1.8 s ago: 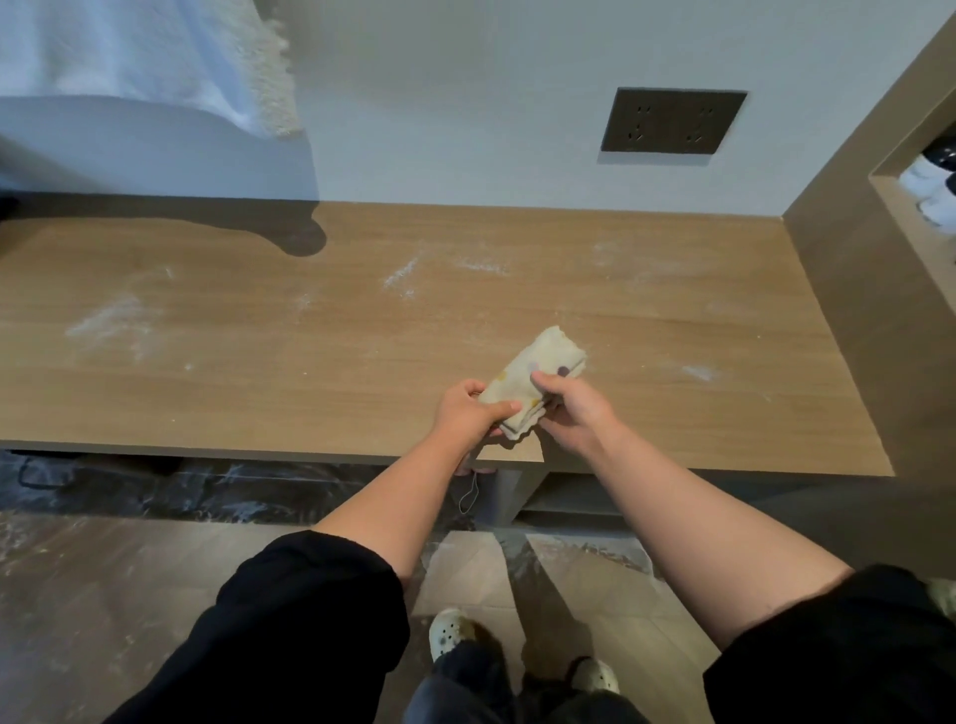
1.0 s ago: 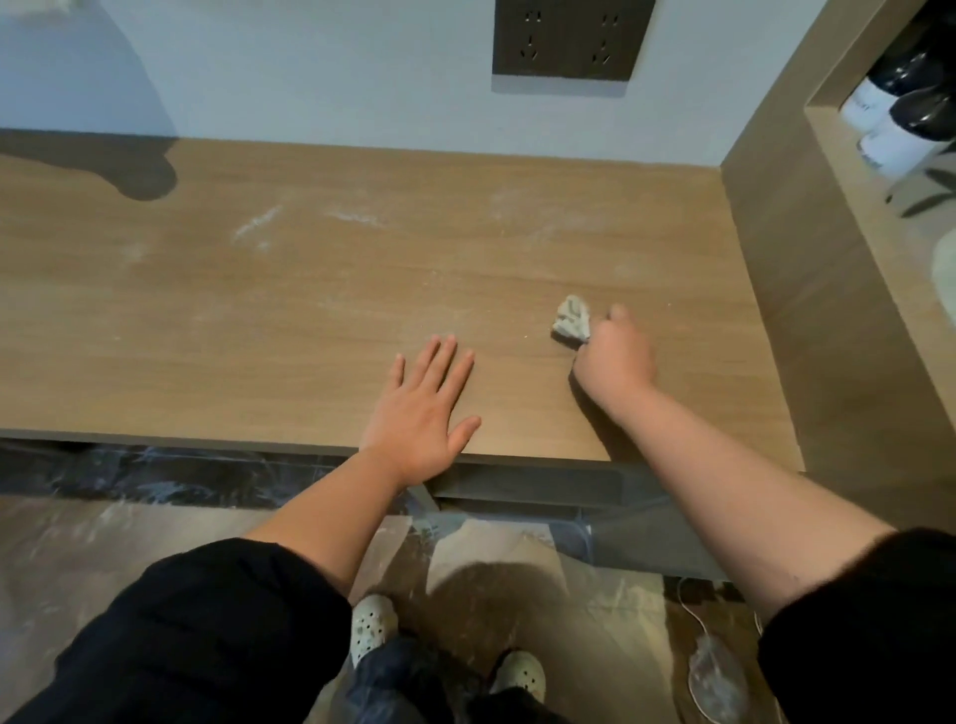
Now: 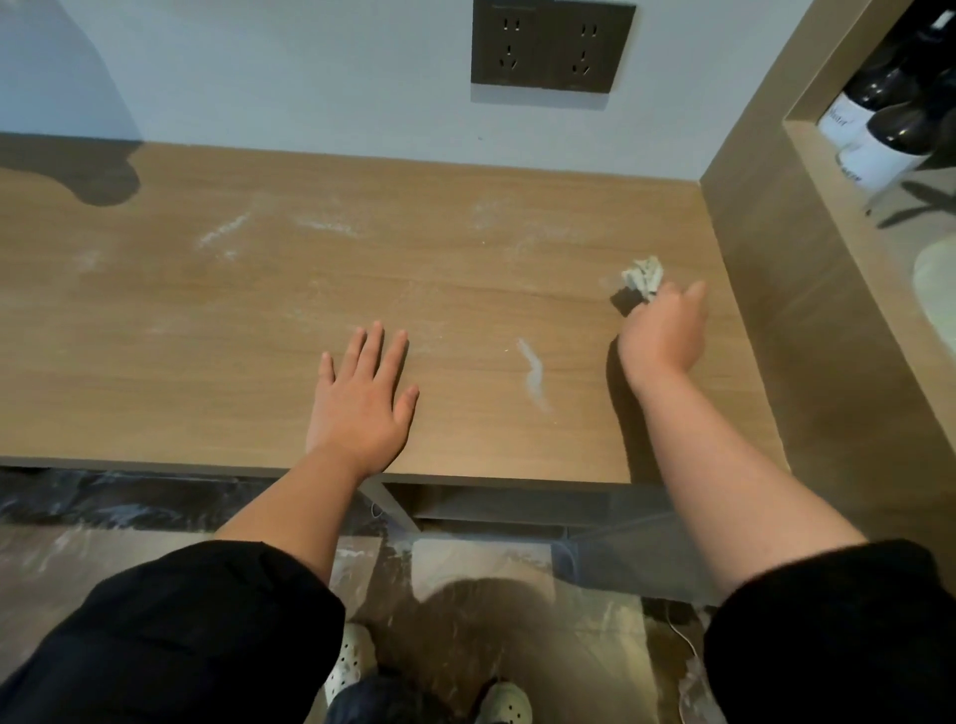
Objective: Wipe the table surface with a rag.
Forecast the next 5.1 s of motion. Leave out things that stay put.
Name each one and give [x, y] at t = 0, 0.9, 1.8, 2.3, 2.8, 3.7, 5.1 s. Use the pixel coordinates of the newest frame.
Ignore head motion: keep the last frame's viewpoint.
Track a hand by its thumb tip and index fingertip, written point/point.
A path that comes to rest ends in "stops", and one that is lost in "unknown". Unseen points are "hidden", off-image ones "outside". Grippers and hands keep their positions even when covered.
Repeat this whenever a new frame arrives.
folded off-white rag: [644, 279] [629, 335] [698, 382] [739, 415] [653, 342] [506, 322] [510, 178]
left hand: [412, 377]/[399, 325] [415, 378]/[399, 326] [421, 385]/[408, 328] [435, 403]/[426, 340] [430, 394]/[418, 334] [408, 341]/[386, 292] [407, 343]/[387, 295]
right hand: [660, 308]/[664, 293] [641, 348]/[644, 339] [694, 421]/[726, 381] [736, 453]/[753, 413] [666, 360]/[665, 344] [530, 328]/[510, 297] [525, 191]/[524, 174]

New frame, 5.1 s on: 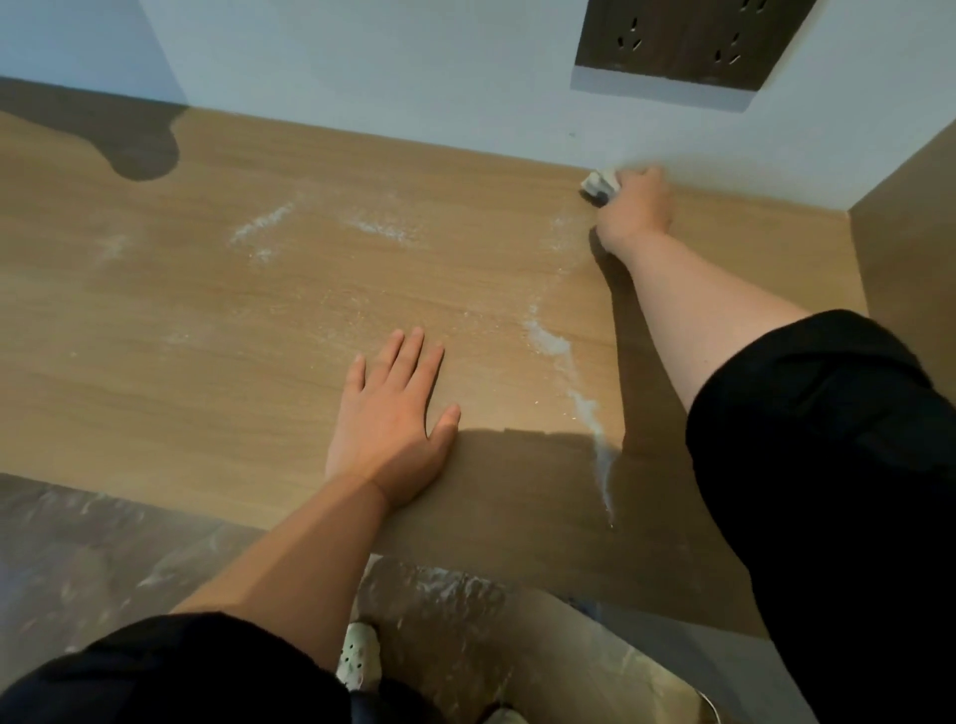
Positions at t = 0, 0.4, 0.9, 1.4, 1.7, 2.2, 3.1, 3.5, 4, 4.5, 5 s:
folded off-white rag: [600, 187] [525, 352] [517, 374] [539, 372] [669, 351] [580, 371] [561, 346] [556, 302] [482, 464] [564, 513] [492, 598]
left hand: [453, 396]/[436, 328] [454, 398]/[438, 328] [452, 400]/[437, 335] [449, 397]/[435, 334] [446, 395]/[433, 335] [446, 394]/[436, 332] [447, 392]/[437, 331] [439, 401]/[438, 335] [439, 391]/[436, 333] [449, 428]/[449, 360] [440, 459]/[446, 389]
right hand: [617, 205]/[619, 182] [560, 343]/[508, 332] [549, 364]/[494, 350] [581, 372]/[526, 351] [687, 387]/[669, 360] [608, 411]/[608, 346] [591, 376]/[580, 310] [590, 320]/[565, 274] [491, 449]/[451, 450] [581, 493]/[557, 514] [528, 592]/[470, 556]

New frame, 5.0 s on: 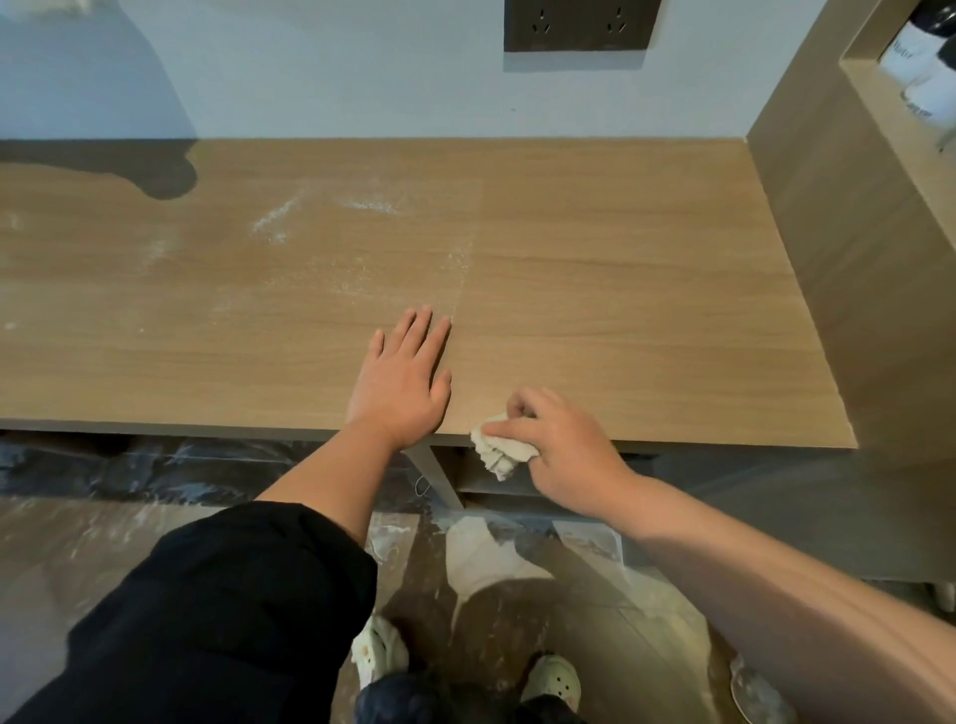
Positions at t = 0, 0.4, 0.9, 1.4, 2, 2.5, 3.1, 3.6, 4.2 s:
folded off-white rag: [502, 449] [536, 388] [529, 366] [515, 333] [533, 246] [702, 164] [605, 143] [506, 156] [502, 150]
left hand: [446, 363]/[442, 310] [446, 361]/[441, 310] [446, 361]/[440, 310] [449, 360]/[440, 305] [454, 218]/[449, 179] [474, 209]/[465, 175] [472, 207]/[461, 170] [470, 207]/[458, 168] [390, 227]/[380, 198]
right hand: [529, 440]/[479, 422] [567, 411]/[531, 354] [551, 390]/[528, 328] [544, 345]/[525, 295] [554, 259]/[545, 221] [716, 169]/[722, 171] [621, 149]/[619, 131] [526, 164]/[519, 135] [516, 166]/[516, 131]

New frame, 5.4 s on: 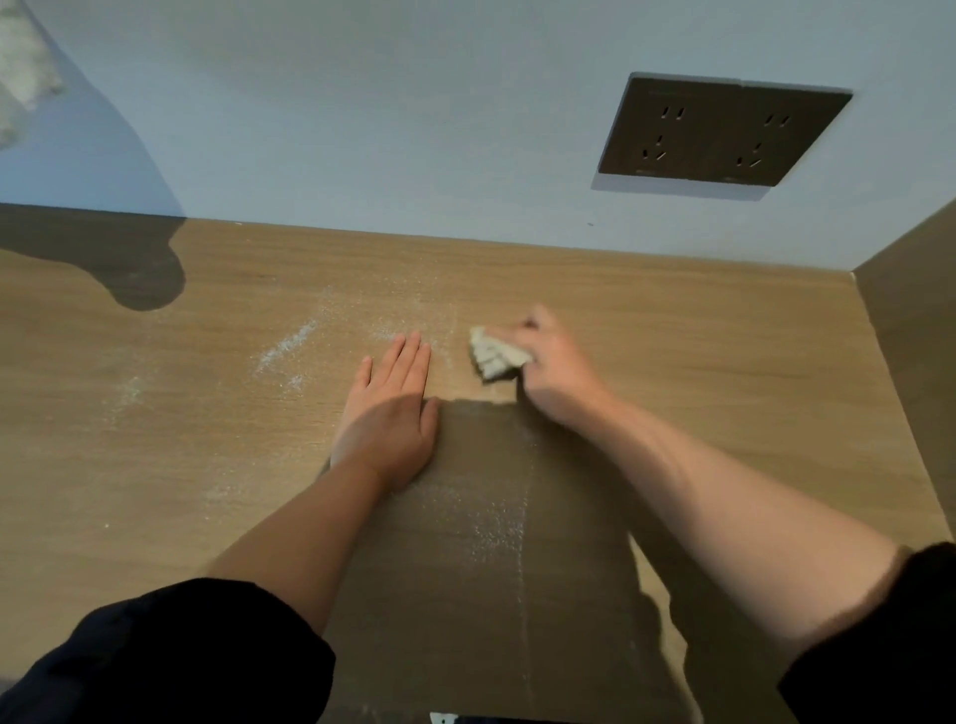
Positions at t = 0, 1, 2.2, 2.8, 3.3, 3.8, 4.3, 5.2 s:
folded off-white rag: [497, 354] [481, 374] [449, 444] [470, 506] [632, 546] [529, 508] [465, 514] [445, 401]
left hand: [437, 390]/[425, 334] [432, 387]/[423, 330] [383, 541]/[366, 467] [381, 540]/[366, 468] [358, 634]/[356, 527] [357, 627]/[348, 522] [339, 577]/[318, 500] [309, 558]/[287, 485]
right hand: [509, 348]/[490, 337] [501, 372]/[477, 341] [478, 438]/[431, 418] [504, 517]/[466, 465] [636, 599]/[667, 524] [543, 542]/[566, 478] [484, 550]/[498, 480] [476, 419]/[459, 380]

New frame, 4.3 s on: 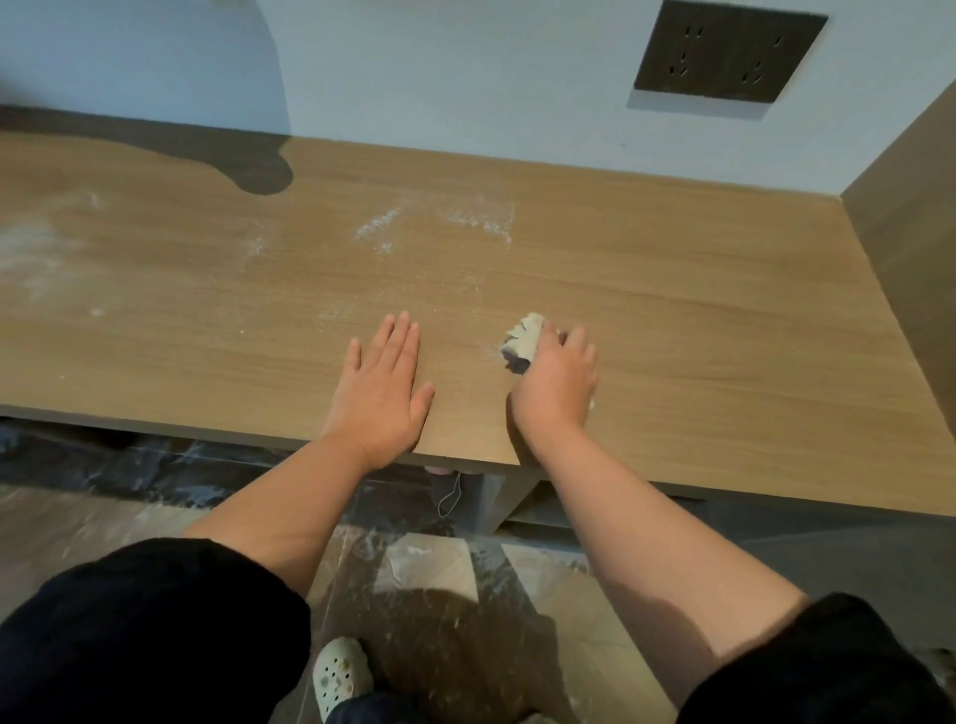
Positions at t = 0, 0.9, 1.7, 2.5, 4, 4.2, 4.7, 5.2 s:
folded off-white rag: [524, 342] [505, 270] [484, 309] [538, 318] [569, 257] [521, 312] [520, 321] [492, 312]
left hand: [428, 373]/[410, 319] [401, 362]/[383, 312] [406, 361]/[385, 312] [408, 364]/[386, 315] [408, 368]/[386, 314] [409, 369]/[387, 313] [408, 370]/[386, 313] [401, 369]/[386, 311]
right hand: [540, 370]/[552, 314] [531, 280]/[515, 255] [497, 308]/[478, 279] [564, 325]/[529, 276] [575, 265]/[580, 232] [532, 316]/[522, 275] [536, 325]/[528, 281] [506, 313]/[488, 283]

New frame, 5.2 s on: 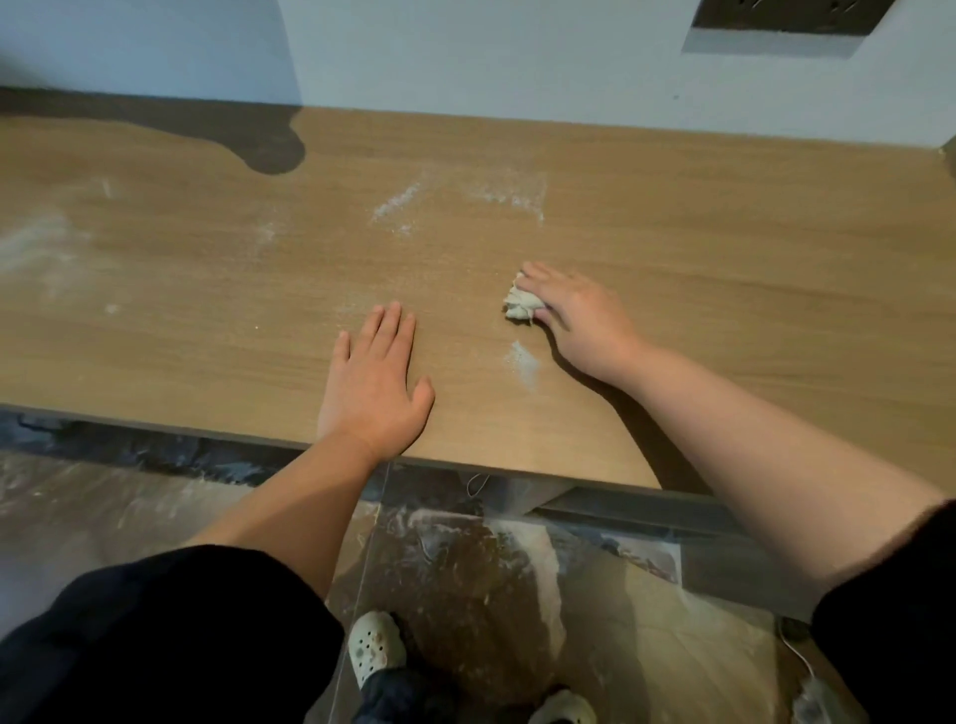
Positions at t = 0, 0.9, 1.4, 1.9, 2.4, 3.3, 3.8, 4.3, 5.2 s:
folded off-white rag: [523, 302] [491, 442] [499, 412] [619, 303] [597, 307] [602, 204] [458, 205] [550, 140] [455, 130]
left hand: [424, 367]/[407, 303] [419, 365]/[407, 306] [416, 363]/[406, 305] [418, 361]/[406, 305] [421, 365]/[408, 305] [364, 227]/[351, 187] [370, 233]/[358, 190] stops
right hand: [539, 303]/[518, 269] [504, 452]/[475, 408] [518, 432]/[490, 371] [640, 320]/[639, 266] [622, 332]/[636, 268] [608, 218]/[631, 192] [478, 219]/[488, 171] [566, 151]/[557, 147] [462, 127]/[458, 113]

